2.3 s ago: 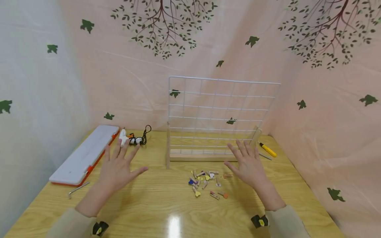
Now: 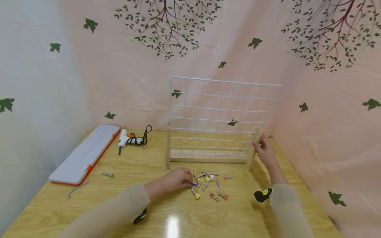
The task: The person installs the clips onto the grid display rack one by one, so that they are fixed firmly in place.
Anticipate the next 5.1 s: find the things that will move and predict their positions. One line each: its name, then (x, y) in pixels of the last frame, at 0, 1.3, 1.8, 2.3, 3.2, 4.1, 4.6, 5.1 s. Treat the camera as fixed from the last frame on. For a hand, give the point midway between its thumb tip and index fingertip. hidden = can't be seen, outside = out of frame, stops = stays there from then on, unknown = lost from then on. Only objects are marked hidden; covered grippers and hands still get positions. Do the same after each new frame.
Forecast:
dark blue heart clip: (192, 184) (163, 116) (168, 119) stops
purple heart clip: (196, 184) (196, 184) (196, 184) (196, 184) (195, 182) (161, 111) (168, 108) (167, 109)
left hand: (193, 185) (160, 116) (165, 117) (187, 152) (197, 177) (159, 109) (166, 107) (171, 119)

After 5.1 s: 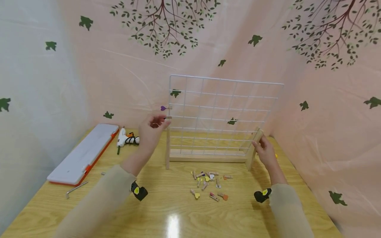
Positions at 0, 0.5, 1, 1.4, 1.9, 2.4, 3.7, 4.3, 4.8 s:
yellow heart clip: (195, 194) (195, 194) (196, 194) (190, 185) (175, 138) (160, 100) (165, 96) stops
yellow heart clip: (193, 175) (193, 175) (193, 175) (193, 175) (193, 175) (193, 175) (193, 175) (194, 175) (189, 167)
left hand: (170, 119) (199, 184) (200, 199) (195, 187) (176, 138) (157, 98) (193, 159) (195, 176) (190, 167)

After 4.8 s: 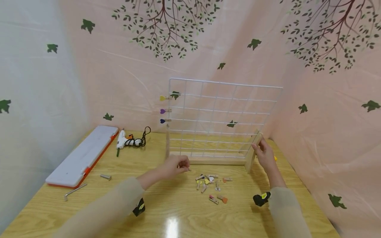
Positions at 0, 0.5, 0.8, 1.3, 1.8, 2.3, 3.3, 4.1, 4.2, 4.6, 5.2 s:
yellow heart clip: (188, 169) (175, 140) (166, 108) (164, 86) stops
yellow heart clip: (198, 185) (198, 185) (198, 185) (198, 185) (198, 185) (198, 185) (198, 183) (190, 151) (187, 136) (176, 83) (179, 76)
left hand: (189, 169) (177, 140) (164, 106) (164, 84) (166, 82) (189, 133) (202, 184) (192, 150) (190, 137) (180, 77) (182, 69)

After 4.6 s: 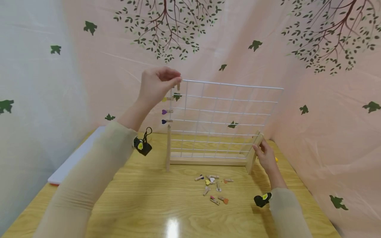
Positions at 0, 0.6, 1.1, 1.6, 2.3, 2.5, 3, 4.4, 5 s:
dark blue heart clip: (199, 178) (199, 178) (199, 178) (199, 178) (201, 178) (201, 176) (200, 145) (196, 79) (196, 79)
left hand: (182, 79) (183, 70) (187, 82) (201, 152) (205, 179) (204, 177) (205, 148) (197, 74) (169, 86)

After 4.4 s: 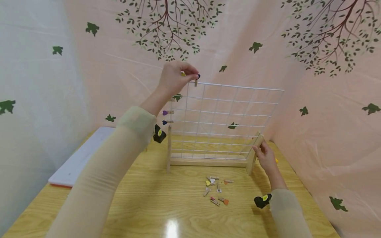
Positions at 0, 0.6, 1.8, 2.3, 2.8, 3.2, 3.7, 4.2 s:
pale gray heart clip: (207, 192) (207, 192) (207, 192) (207, 192) (207, 192) (206, 190) (215, 142) (220, 82)
left hand: (198, 75) (170, 86) (173, 139) stops
right hand: (254, 143) (255, 143) (255, 143) (253, 144) (210, 187) (207, 189) (215, 141) (221, 81)

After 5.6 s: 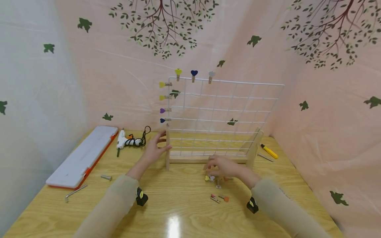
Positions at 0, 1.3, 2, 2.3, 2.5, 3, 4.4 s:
yellow heart clip: (207, 178) (234, 83) (230, 79) stops
white heart clip: (212, 178) (212, 178) (212, 178) (212, 178) (212, 178) (212, 178) (220, 138)
right hand: (206, 173) (232, 81) (231, 72) (232, 73) (235, 78) (211, 156) (219, 136)

